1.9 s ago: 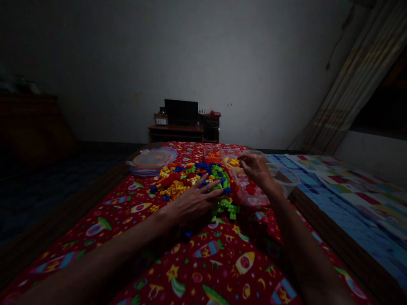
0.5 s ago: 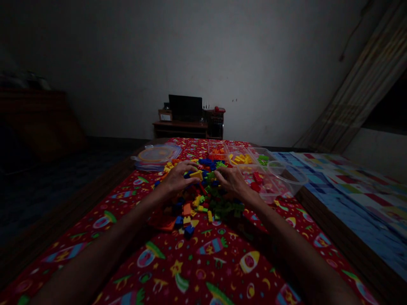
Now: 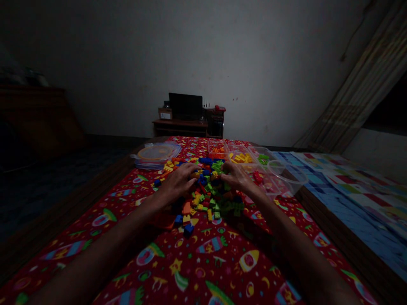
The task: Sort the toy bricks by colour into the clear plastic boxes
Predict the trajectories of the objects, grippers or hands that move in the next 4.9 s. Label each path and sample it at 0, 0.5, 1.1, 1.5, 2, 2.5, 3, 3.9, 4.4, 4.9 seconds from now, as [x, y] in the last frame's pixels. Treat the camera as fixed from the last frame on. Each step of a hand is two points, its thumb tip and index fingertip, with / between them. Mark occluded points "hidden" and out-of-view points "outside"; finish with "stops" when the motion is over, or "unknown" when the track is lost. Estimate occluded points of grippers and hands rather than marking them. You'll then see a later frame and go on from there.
long blue toy brick: hidden hidden hidden hidden hidden hidden hidden [203, 177] [201, 180] [264, 155]
left hand: [198, 178]/[202, 171] [203, 180]/[203, 178] [202, 179]/[205, 174] [192, 179]/[200, 170] [187, 171]/[193, 164] [186, 179]/[191, 172] [190, 183]/[195, 171] [196, 181]/[194, 157] [204, 186]/[201, 159] [199, 175]/[202, 166]
right hand: [222, 175]/[221, 173] [229, 189]/[223, 180] [230, 178]/[228, 172] [220, 185]/[223, 180] [220, 184]/[220, 172] [225, 174]/[223, 166] [261, 153]/[262, 149] [205, 181]/[201, 175] [204, 190]/[192, 174] [263, 162]/[263, 149]

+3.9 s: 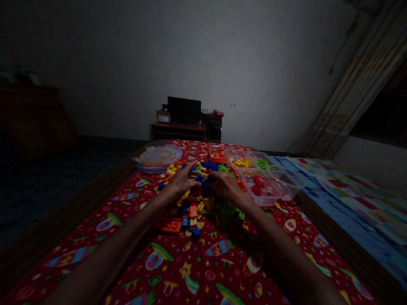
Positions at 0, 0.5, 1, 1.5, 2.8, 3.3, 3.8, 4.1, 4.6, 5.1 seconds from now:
long blue toy brick: [207, 180] [206, 183] [265, 159] [279, 167] hidden hidden hidden hidden hidden hidden
blue toy brick: hidden hidden hidden hidden hidden hidden [229, 166] [247, 164] [282, 174] hidden
left hand: [201, 184]/[198, 161] [209, 189]/[206, 163] [205, 178]/[206, 170] [204, 181]/[207, 177] [189, 174]/[193, 175] [188, 174]/[192, 176] [189, 176]/[193, 177] [189, 177]/[193, 178] [191, 178]/[194, 180] [193, 179]/[197, 178]
right hand: [210, 184]/[205, 179] [209, 193]/[198, 177] [264, 166]/[264, 154] [277, 168]/[275, 168] [207, 162]/[202, 159] [213, 165]/[215, 169] [227, 167]/[226, 170] [250, 160]/[247, 162] [284, 168]/[284, 168] [246, 180]/[241, 181]

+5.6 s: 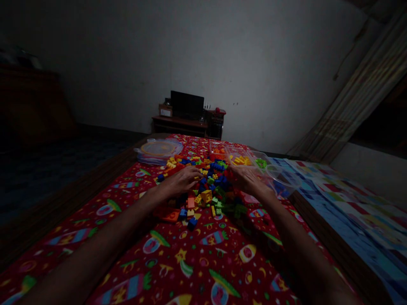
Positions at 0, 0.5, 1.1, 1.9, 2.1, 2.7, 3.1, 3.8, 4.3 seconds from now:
flat orange brick plate: [168, 215] [168, 215] [168, 215] [167, 202] [174, 191] [209, 178] [212, 175] hidden hidden
red toy brick: hidden [242, 161] [253, 169] hidden hidden hidden hidden hidden hidden
left hand: [198, 181]/[203, 180] [195, 178]/[198, 180] [183, 187]/[187, 183] [169, 207]/[171, 198] [176, 195]/[176, 187] [211, 179]/[210, 172] [206, 173]/[207, 173] [187, 164]/[193, 161] [182, 163]/[189, 162]
right hand: [231, 179]/[227, 174] [239, 166]/[242, 166] [250, 173]/[255, 175] [191, 214]/[184, 211] [193, 205]/[193, 203] [216, 185]/[215, 177] [216, 181]/[219, 183] [225, 143]/[226, 149] [211, 152]/[213, 157]

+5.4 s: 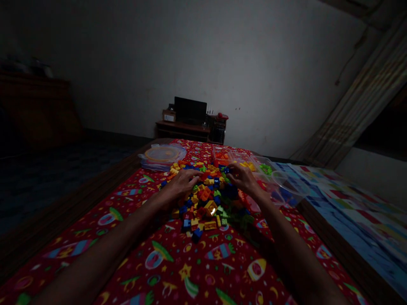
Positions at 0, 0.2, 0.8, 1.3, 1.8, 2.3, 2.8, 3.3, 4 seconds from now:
blue toy brick: [227, 170] [240, 165] [291, 174] hidden hidden hidden hidden hidden hidden
left hand: [199, 177]/[204, 176] [202, 179]/[206, 177] [204, 180]/[209, 179] [202, 179]/[204, 181] [204, 180]/[208, 181] [208, 186]/[213, 189] [185, 171]/[186, 173] [179, 176]/[184, 170] [199, 181]/[202, 171]
right hand: [227, 176]/[224, 170] [239, 167]/[238, 164] [291, 168]/[293, 168] [233, 188]/[226, 180] [234, 183]/[227, 178] [215, 191]/[211, 184] [234, 178]/[226, 170] [226, 195]/[224, 188] [229, 184]/[226, 182]

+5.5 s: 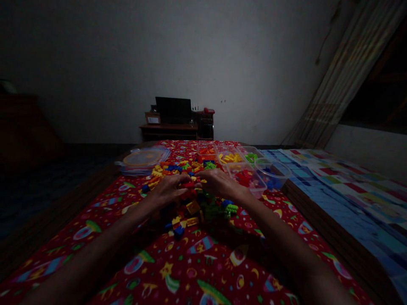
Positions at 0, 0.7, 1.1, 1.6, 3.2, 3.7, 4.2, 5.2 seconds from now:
red toy brick: [189, 185] [243, 173] hidden hidden hidden hidden hidden hidden
green toy brick: hidden hidden hidden hidden [227, 147] [251, 155] hidden hidden
left hand: [189, 189]/[191, 185] [180, 177]/[180, 176] [210, 216]/[219, 198] [223, 230]/[230, 224] [185, 186]/[192, 183] stops
right hand: [198, 185]/[197, 184] [248, 165]/[245, 167] [226, 170]/[224, 175] [222, 181]/[212, 172] [225, 153]/[225, 152] [250, 148]/[250, 148] [200, 156]/[199, 159] [207, 156]/[204, 151]

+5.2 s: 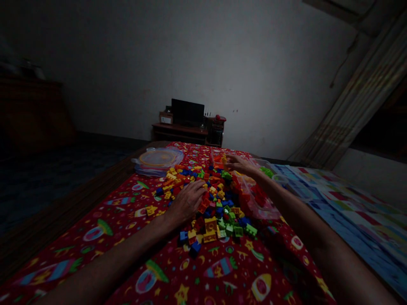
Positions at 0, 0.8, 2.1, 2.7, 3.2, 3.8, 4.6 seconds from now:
small yellow toy brick: [225, 158] [263, 159] hidden hidden hidden hidden hidden
joined lime green toy bricks: [226, 175] [226, 175] hidden [226, 174] [213, 190] [202, 189] [206, 188]
left hand: [201, 196]/[207, 193] [200, 196]/[207, 193] [200, 196]/[207, 193] [201, 194]/[207, 191] [209, 188]/[212, 179] [196, 179]/[200, 179] [210, 194]/[208, 192]
right hand: [225, 166]/[222, 159] [265, 167]/[262, 166] unknown

